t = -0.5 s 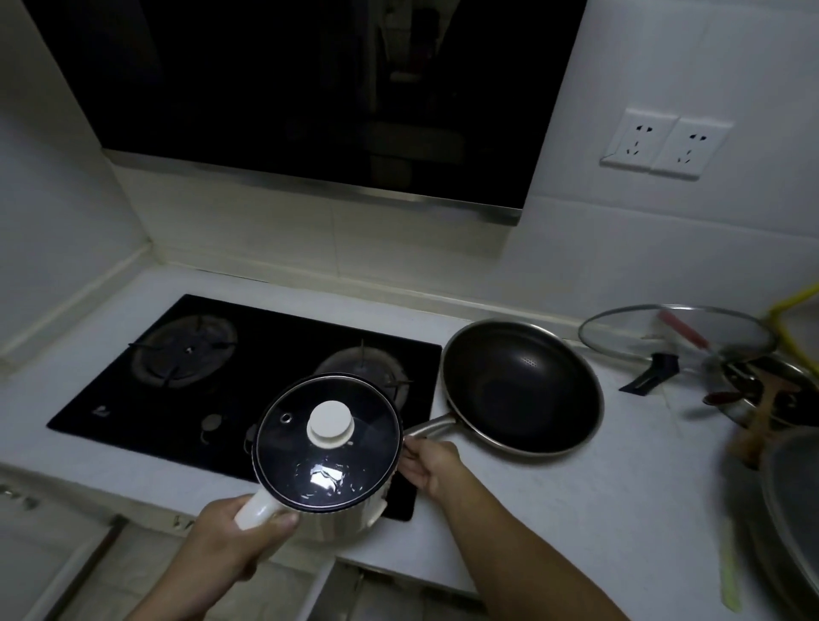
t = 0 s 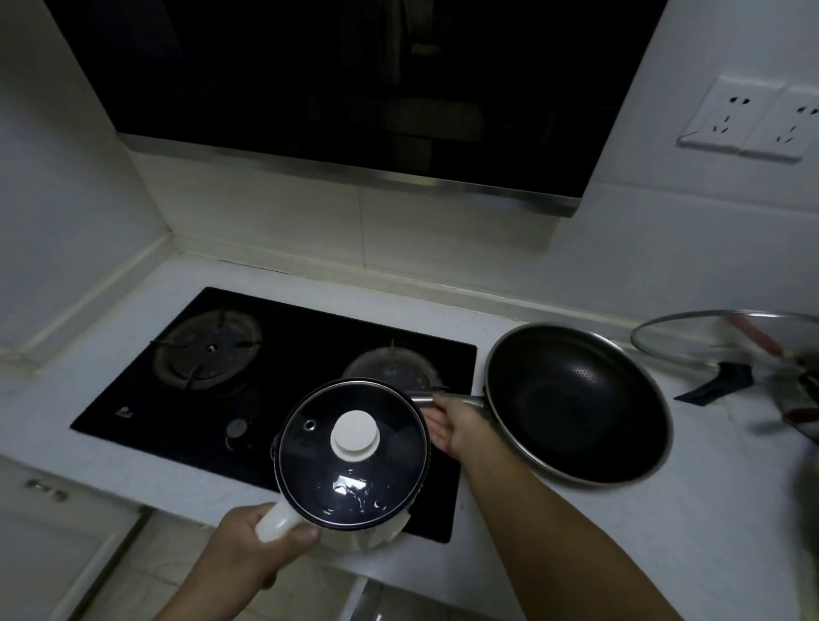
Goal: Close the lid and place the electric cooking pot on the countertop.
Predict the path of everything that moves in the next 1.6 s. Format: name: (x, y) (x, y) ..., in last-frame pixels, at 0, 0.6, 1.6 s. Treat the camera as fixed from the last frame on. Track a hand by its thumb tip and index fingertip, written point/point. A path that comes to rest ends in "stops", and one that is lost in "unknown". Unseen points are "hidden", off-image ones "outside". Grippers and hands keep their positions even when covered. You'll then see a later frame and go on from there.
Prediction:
white electric cooking pot with glass lid: (352, 461) (354, 452) (552, 556)
black frying pan with steel handle: (577, 403) (581, 405) (591, 414)
left hand: (316, 537)/(301, 549) (318, 515)/(309, 524) (492, 606)/(488, 596)
right hand: (429, 397)/(422, 403) (428, 364)/(433, 376) (621, 533)/(591, 558)

